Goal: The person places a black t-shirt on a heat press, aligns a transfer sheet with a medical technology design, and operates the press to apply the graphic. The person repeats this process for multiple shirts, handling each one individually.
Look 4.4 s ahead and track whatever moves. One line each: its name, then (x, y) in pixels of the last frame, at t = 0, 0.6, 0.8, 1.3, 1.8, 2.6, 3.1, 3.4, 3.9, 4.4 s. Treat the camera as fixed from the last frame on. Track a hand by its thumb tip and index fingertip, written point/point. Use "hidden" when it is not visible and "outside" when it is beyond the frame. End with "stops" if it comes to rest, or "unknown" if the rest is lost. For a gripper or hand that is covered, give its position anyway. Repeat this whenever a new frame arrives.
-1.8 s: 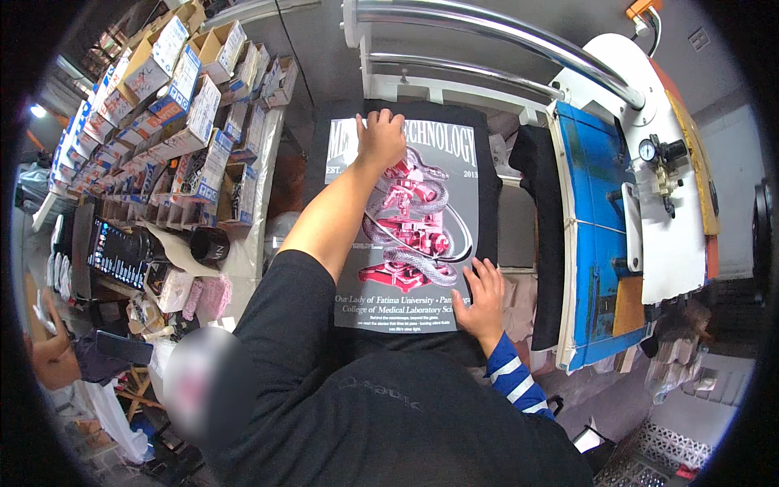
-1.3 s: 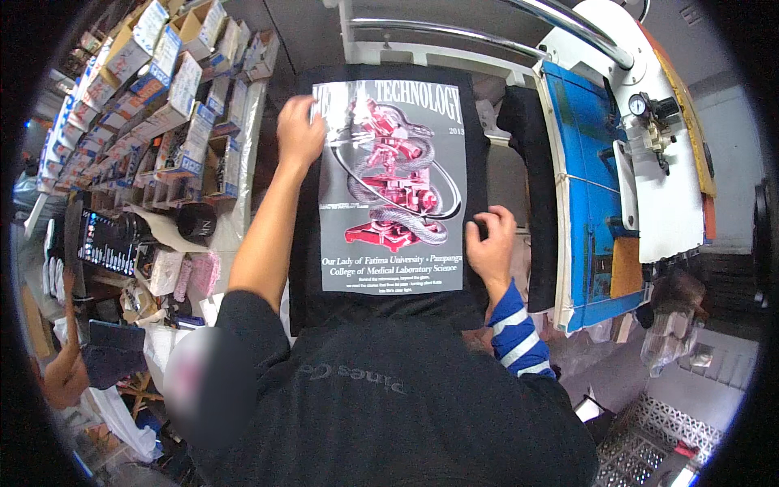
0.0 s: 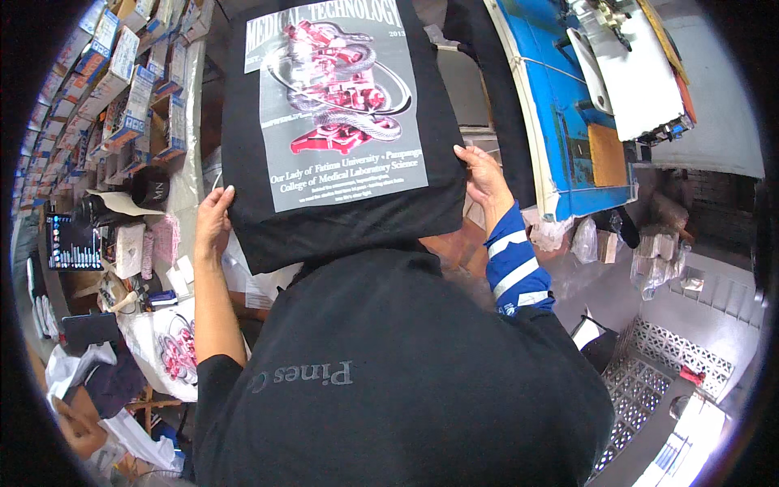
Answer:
black t-shirt: (353, 224) (355, 221) (356, 222) (354, 222) (354, 222) (353, 222) (354, 222) (383, 223) stops
left hand: (229, 188)/(232, 187) (228, 195)/(230, 185) (230, 192)/(227, 181) (286, 186)/(280, 170) (285, 185)/(279, 169) (224, 179)/(224, 170) (228, 190)/(224, 181) (315, 220)/(316, 206) (359, 200)/(355, 190) (365, 191)/(350, 176)
right hand: (456, 146)/(452, 147) (468, 148)/(462, 143) (465, 149)/(467, 141) (417, 166)/(422, 150) (415, 168)/(421, 150) (462, 149)/(460, 143) (472, 152)/(475, 144) (630, 142)/(639, 140) (625, 131)/(632, 134) (607, 122)/(621, 130)

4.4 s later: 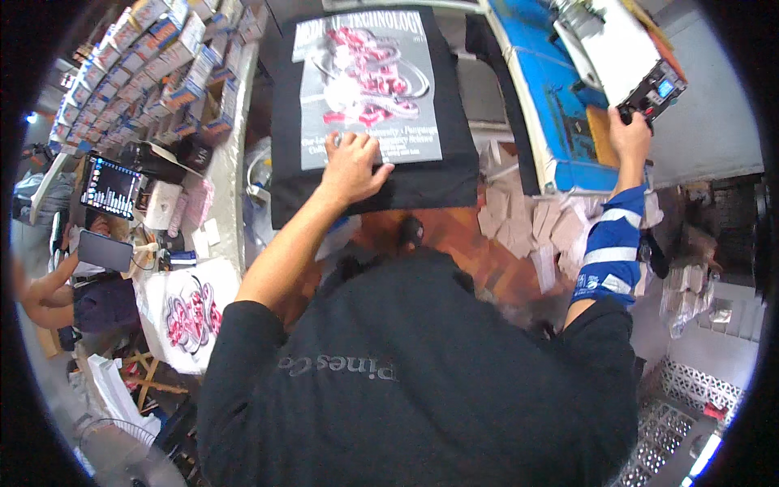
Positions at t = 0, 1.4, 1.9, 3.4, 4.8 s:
blue and white heat press head: (578, 73) (364, 75) (345, 55) stops
black t-shirt with printed graphic: (506, 97) (506, 97) (506, 97) (486, 308) (529, 102)
left hand: (386, 166)/(373, 151) (351, 326)/(349, 327) (492, 179)/(495, 178) (447, 315)/(440, 308) (466, 3)/(458, 5)
right hand: (610, 105)/(626, 115) (333, 107)/(362, 34) (519, 204)/(523, 176) (564, 298)/(561, 282) (585, 47)/(582, 47)

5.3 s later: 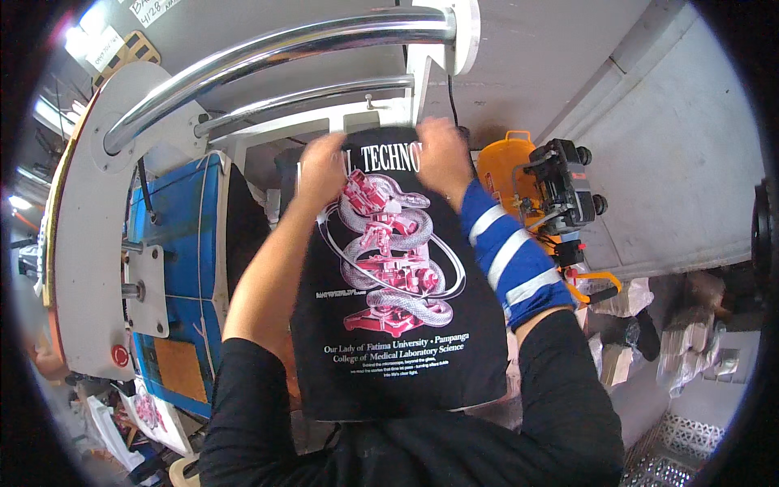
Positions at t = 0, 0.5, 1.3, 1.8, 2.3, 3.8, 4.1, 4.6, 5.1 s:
black t-shirt with printed graphic: (392, 262) (386, 254) (388, 266) (387, 261) (385, 256) (385, 307) (389, 324) (389, 314) (388, 350)
left hand: (339, 152)/(337, 138) (299, 214)/(286, 190) (293, 357)/(295, 365) (303, 281)/(299, 265) (324, 159)/(324, 148) (337, 394)/(338, 388) (359, 403)/(357, 389) (385, 392)/(384, 373) (312, 393)/(308, 386)
right hand: (417, 145)/(422, 130) (464, 182)/(481, 162) (511, 330)/(505, 334) (474, 265)/(483, 251) (374, 164)/(383, 143) (439, 387)/(436, 381) (415, 387)/(418, 371) (393, 382)/(396, 356) (408, 384)/(408, 368)

